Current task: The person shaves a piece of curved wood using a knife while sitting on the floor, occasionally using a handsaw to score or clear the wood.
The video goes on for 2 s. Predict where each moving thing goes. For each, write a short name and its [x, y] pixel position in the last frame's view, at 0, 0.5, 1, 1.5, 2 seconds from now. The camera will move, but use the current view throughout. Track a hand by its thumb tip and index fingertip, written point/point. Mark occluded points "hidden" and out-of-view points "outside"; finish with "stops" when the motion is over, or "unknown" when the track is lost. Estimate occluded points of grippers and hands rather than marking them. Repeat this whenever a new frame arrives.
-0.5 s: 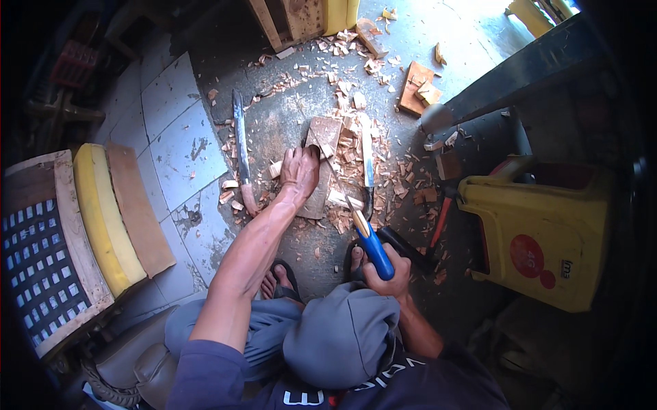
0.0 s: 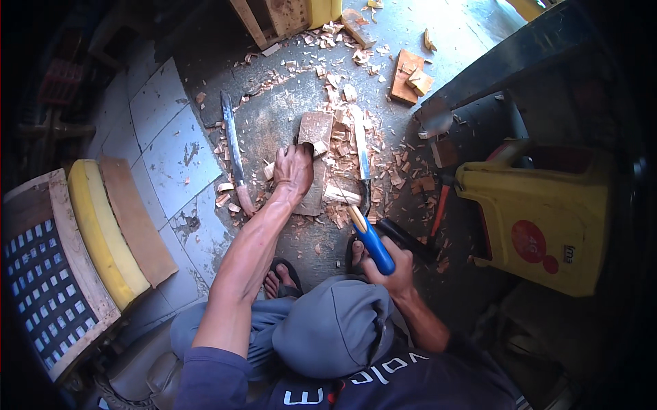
handsaw with blue handle: [355, 212] [343, 199] [355, 221] [359, 223] [372, 245]
right hand: [363, 252]/[371, 249] [355, 254]/[364, 237] [364, 262]/[369, 251] [368, 276]/[377, 255] [382, 286]/[389, 279]

